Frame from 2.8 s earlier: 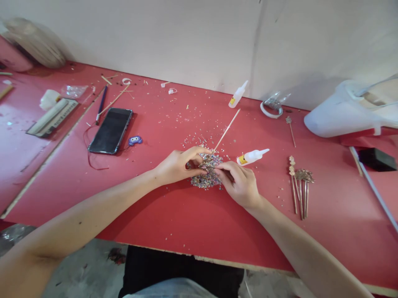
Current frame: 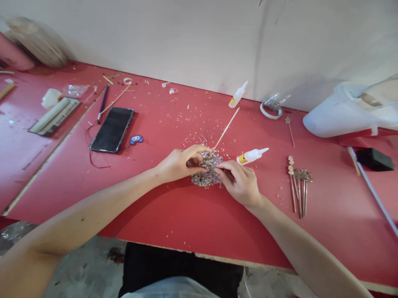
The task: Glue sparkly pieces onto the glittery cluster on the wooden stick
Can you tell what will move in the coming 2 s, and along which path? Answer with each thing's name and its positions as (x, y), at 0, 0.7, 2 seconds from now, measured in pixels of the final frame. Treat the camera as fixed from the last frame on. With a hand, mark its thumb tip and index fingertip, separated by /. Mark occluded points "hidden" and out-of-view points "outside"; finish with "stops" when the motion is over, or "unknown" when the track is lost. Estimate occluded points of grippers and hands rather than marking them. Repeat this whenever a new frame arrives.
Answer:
left hand: (205, 171)/(209, 151) (205, 170)/(209, 151) (201, 161)/(206, 145)
right hand: (218, 169)/(217, 169) (218, 170)/(216, 170) (179, 192)/(180, 192)

